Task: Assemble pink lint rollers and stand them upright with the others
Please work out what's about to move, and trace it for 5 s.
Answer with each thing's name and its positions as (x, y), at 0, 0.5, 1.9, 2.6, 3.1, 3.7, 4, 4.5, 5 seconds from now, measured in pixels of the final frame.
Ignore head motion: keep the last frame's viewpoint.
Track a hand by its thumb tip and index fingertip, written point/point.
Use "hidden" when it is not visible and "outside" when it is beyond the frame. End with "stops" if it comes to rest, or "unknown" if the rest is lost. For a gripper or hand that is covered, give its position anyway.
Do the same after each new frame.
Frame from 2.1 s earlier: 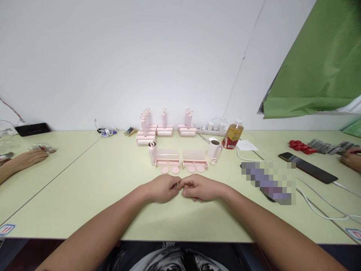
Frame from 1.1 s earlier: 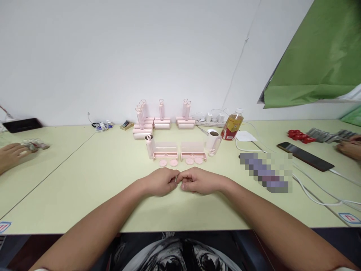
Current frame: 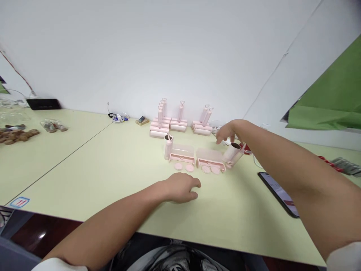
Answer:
white lint paper roll: (231, 153) hidden (196, 181) (193, 179) (193, 176) (190, 176) (192, 174) (187, 164) (190, 158)
round pink end cap: (206, 169) (206, 169) (211, 161) (199, 166) (197, 162) (192, 159) (186, 157) (178, 152) hidden
round pink end cap: (215, 170) (215, 170) (215, 170) (215, 170) (215, 170) (211, 173) (208, 175) (207, 167) (208, 162)
left hand: (196, 196)/(200, 187) (199, 191)/(202, 188) (207, 188)/(202, 178) (205, 182)/(198, 175) (204, 177)/(196, 172) (200, 170)/(192, 155) (198, 162)/(187, 159) (187, 149)/(184, 156) (189, 151)/(189, 154)

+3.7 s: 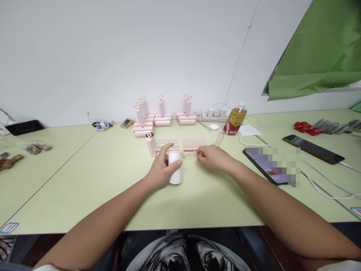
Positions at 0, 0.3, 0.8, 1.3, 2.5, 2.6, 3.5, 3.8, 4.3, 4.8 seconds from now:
white lint paper roll: (175, 168) (176, 166) (170, 157) (172, 151) (173, 164) (173, 163) (164, 154) (164, 154) (169, 158) (172, 160)
round pink end cap: (174, 151) (167, 151) (159, 147) hidden hidden hidden hidden hidden hidden hidden
round pink end cap: (195, 161) (194, 163) (187, 156) (186, 151) (168, 180) (168, 179) (162, 168) (163, 168) (167, 172) (170, 175)
pink roller frame: (190, 152) (190, 152) hidden hidden (195, 151) (195, 152) (188, 152) (187, 169) (188, 177) (182, 171)
left hand: (182, 161)/(175, 148) (178, 154)/(170, 152) (167, 143)/(167, 151) (168, 144)/(171, 147) (178, 159)/(178, 148) (178, 158)/(177, 147) (165, 146)/(166, 139) (165, 146)/(166, 140) (171, 151)/(171, 143) (175, 153)/(174, 144)
right hand: (199, 156)/(199, 158) (195, 168)/(198, 171) (186, 160)/(184, 156) (187, 156)/(191, 159) (206, 149)/(204, 150) (207, 154)/(206, 155) (201, 151)/(194, 148) (197, 158)/(188, 159) (186, 159)/(189, 162) (185, 152)/(186, 160)

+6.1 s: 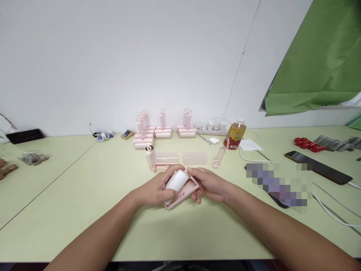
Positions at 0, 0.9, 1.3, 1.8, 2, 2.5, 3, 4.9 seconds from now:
white lint paper roll: (177, 184) (173, 183) (172, 179) (171, 174) stops
pink roller frame: (183, 193) (180, 189) (178, 186) (179, 177) stops
translucent pink roller handle: (219, 157) (219, 157) (219, 157) (219, 157) (219, 157) (219, 158) (219, 159) (202, 177)
left hand: (175, 195)/(186, 171) (173, 194)/(185, 170) (170, 191)/(183, 164) (174, 182)/(171, 155) (173, 178)/(170, 155) (174, 178)/(172, 156) (172, 175)/(170, 156) (179, 183)/(173, 157)
right hand: (184, 168)/(181, 184) (183, 179)/(186, 178) (184, 177)/(185, 173) (217, 149)/(213, 147) (218, 147)/(214, 144) (210, 152)/(206, 145) (216, 155)/(217, 155) (185, 180)/(184, 178)

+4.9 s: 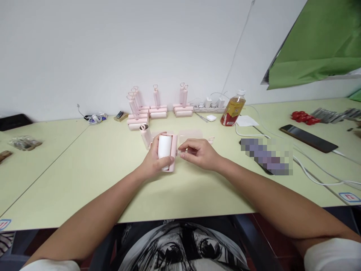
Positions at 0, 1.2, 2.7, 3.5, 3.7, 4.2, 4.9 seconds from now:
white lint paper roll: (164, 151) (156, 145) (142, 138) (185, 142) (185, 143) (181, 142) hidden
pink roller frame: (173, 153) (166, 145) (156, 145) (181, 150) (180, 151) (178, 149) (189, 136)
translucent pink roller handle: (195, 147) (182, 141) (175, 154) (164, 170) (164, 170) (163, 169) (174, 127)
translucent roller cover: (191, 135) (191, 135) (186, 136) (191, 129) (188, 132) (181, 141) (194, 136)
left hand: (174, 158)/(168, 135) (167, 147)/(161, 131) (171, 149)/(172, 149) (181, 160)/(170, 164) (181, 161)/(170, 164) (180, 160)/(170, 164) (170, 130)/(168, 124)
right hand: (180, 156)/(179, 154) (195, 135)/(198, 136) (187, 138)/(187, 138) (199, 130)/(193, 123) (195, 135)/(189, 125) (184, 152)/(179, 133) (197, 126)/(183, 134)

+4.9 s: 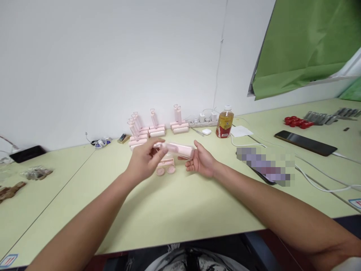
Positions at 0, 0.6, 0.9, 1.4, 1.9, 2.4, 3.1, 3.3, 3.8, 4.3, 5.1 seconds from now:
pink roller frame: (186, 152) (158, 136) stops
translucent pink roller handle: (168, 147) (153, 121) (153, 123) (155, 123) (154, 121) (155, 124) stops
translucent roller cover: (188, 153) (158, 138) stops
white lint paper roll: (145, 152) (145, 152) (145, 152) (145, 152) (145, 152) (145, 152) (144, 151) (150, 125) (189, 151) (181, 164) (179, 169)
round pink end cap: (171, 169) (171, 169) (171, 169) (171, 169) (171, 169) (171, 169) (171, 169) (171, 169) (169, 166) (168, 162) (171, 161)
left hand: (165, 149)/(163, 143) (155, 119)/(152, 117) (154, 120)/(152, 119) (153, 131)/(143, 121) (155, 120)/(151, 112) (157, 120)/(150, 111) (147, 148)/(144, 144) (147, 125)/(142, 122) (172, 170)/(169, 173) (168, 160)/(165, 166) (171, 163)/(170, 162)
right hand: (193, 142)/(180, 150) (185, 150)/(183, 153) (183, 153)/(182, 155) (182, 155)/(182, 155) (183, 156)/(182, 155) (182, 157)/(181, 157) (182, 157)/(181, 156) (184, 153)/(182, 153) (187, 148)/(188, 148) (180, 169)/(179, 160) (178, 174)/(174, 166)

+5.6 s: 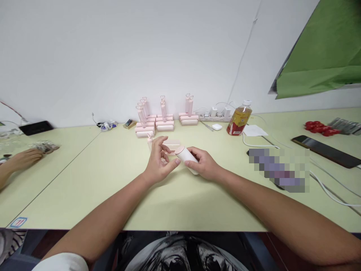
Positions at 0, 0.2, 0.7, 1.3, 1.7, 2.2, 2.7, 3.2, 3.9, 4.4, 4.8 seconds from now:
white lint paper roll: (187, 159) (190, 161) (192, 159) (194, 149) (190, 149) (190, 150) (192, 147) (182, 157) (168, 150) (163, 147) (166, 152)
round pink end cap: (180, 150) (183, 151) (192, 143) hidden hidden hidden hidden hidden hidden hidden hidden
round pink end cap: hidden hidden hidden (171, 152) (176, 151) (177, 151) (180, 147) hidden hidden hidden hidden
pink roller frame: (171, 152) (171, 152) (171, 152) (171, 152) (171, 152) (171, 152) (171, 152) (171, 152) (178, 152) (178, 161) (196, 174)
left hand: (179, 160)/(171, 138) (181, 165)/(182, 151) (169, 165)/(166, 170) (176, 149)/(174, 150) (178, 153)/(173, 156) (178, 154)/(174, 152) (179, 155)/(166, 139) (184, 165)/(183, 144) (174, 151)/(169, 136) (169, 147)/(161, 132) (168, 147)/(165, 137)
right hand: (184, 162)/(182, 154) (185, 162)/(183, 154) (188, 155)/(192, 144) (197, 143)/(198, 138) (194, 145)/(200, 142) (194, 146)/(197, 144) (197, 143)/(197, 143) (187, 152)/(187, 148) (183, 164)/(180, 158) (187, 158)/(182, 155) (186, 154)/(188, 158)

